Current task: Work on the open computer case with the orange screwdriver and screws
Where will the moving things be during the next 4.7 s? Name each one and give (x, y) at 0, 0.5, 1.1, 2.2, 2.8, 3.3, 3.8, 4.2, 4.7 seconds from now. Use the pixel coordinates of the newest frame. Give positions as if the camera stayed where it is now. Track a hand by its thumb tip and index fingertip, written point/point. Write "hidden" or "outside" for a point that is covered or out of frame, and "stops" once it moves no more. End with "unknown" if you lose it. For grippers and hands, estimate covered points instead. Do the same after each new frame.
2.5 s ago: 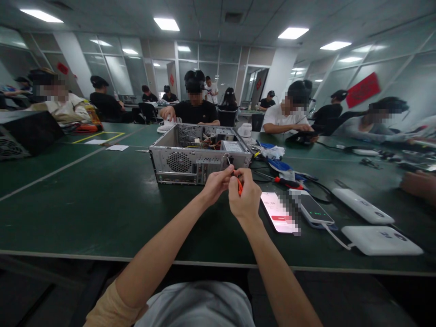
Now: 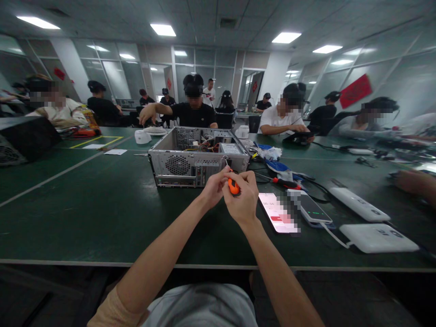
right hand: (229, 183)/(224, 175) (222, 182)/(230, 173) (231, 182)/(230, 176) (229, 183)/(226, 179) (227, 184)/(224, 180) (227, 183)/(227, 177) (224, 182)/(225, 177) (227, 184)/(232, 185) (228, 184)/(229, 180)

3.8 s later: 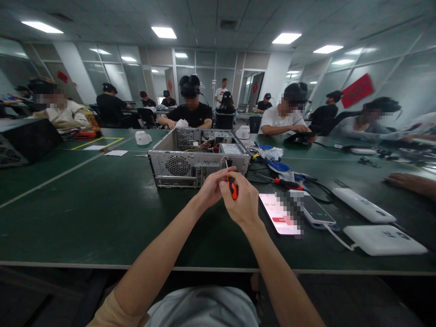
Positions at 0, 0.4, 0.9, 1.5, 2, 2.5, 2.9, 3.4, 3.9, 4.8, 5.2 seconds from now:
right hand: (224, 183)/(225, 178) (227, 185)/(232, 186) (228, 185)/(229, 181) (228, 185)/(233, 183) (231, 179)/(238, 182) (230, 180)/(233, 181) (230, 180)/(233, 181) (226, 184)/(232, 180) (227, 188)/(227, 180) (232, 189)/(224, 177) (230, 189)/(218, 187)

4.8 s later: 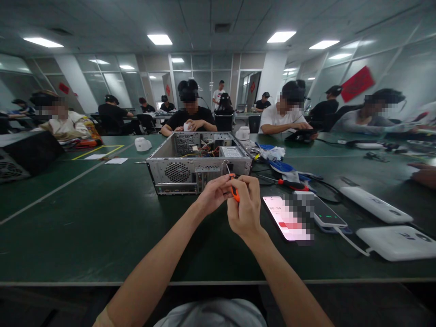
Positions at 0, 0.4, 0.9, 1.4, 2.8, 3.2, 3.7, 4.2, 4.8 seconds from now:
right hand: (234, 195)/(225, 184) (232, 195)/(219, 194) (222, 193)/(218, 189) (230, 188)/(222, 185) (226, 192)/(228, 180) (224, 189)/(236, 181) (228, 192)/(236, 193) (227, 194)/(227, 193) (230, 188)/(230, 184)

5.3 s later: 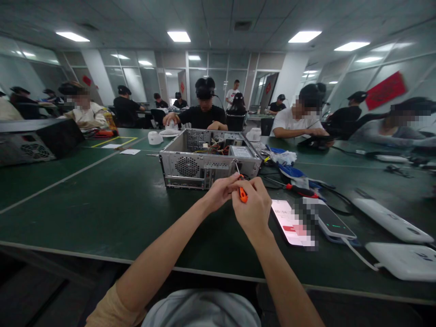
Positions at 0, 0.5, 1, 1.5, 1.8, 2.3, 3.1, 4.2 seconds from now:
left hand: (238, 173)/(242, 182) (238, 175)/(243, 180) (237, 174)/(243, 179) (235, 171)/(242, 177) (237, 173)/(244, 175) (236, 176)/(243, 176) (240, 178)/(242, 180) (216, 167)/(224, 177)
right hand: (240, 188)/(234, 186) (238, 183)/(245, 180) (238, 187)/(234, 183) (228, 186)/(238, 180) (237, 188)/(239, 183) (236, 188)/(240, 186) (241, 183)/(243, 185) (244, 181)/(243, 181)

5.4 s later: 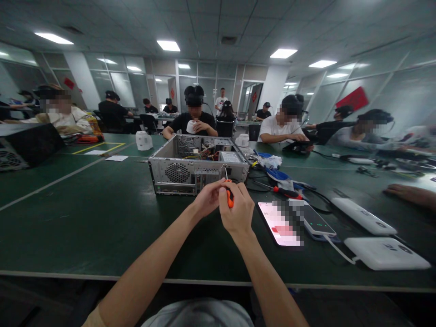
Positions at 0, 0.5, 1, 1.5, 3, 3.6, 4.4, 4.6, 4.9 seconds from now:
orange and black screwdriver: (229, 194) (235, 192) (234, 191) (238, 190) (233, 195) (249, 204) stops
left hand: (224, 179)/(228, 183) (228, 184)/(233, 181) (230, 184)/(232, 182) (231, 185)/(235, 183) (234, 194)/(235, 181) (249, 193)/(246, 189) stops
right hand: (223, 189)/(221, 185) (230, 188)/(226, 182) (230, 187)/(232, 184) (233, 184)/(234, 190) (229, 199)/(231, 198) (244, 204)/(249, 200) (248, 201)/(250, 199) stops

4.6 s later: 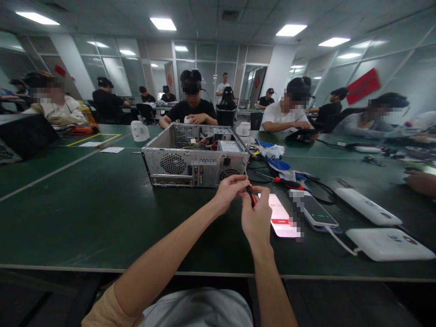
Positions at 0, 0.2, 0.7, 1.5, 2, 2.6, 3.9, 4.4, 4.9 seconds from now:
orange and black screwdriver: (251, 194) (250, 192) (248, 190) (250, 193) (246, 184) (253, 192) (256, 188) (253, 195) (249, 191)
left hand: (250, 181)/(248, 179) (249, 181)/(247, 178) (248, 184)/(252, 179) (258, 177)/(253, 180) (248, 182)/(253, 180) (256, 178)/(254, 178) (256, 178)/(258, 180) (256, 177)/(249, 185) (255, 182)/(252, 184)

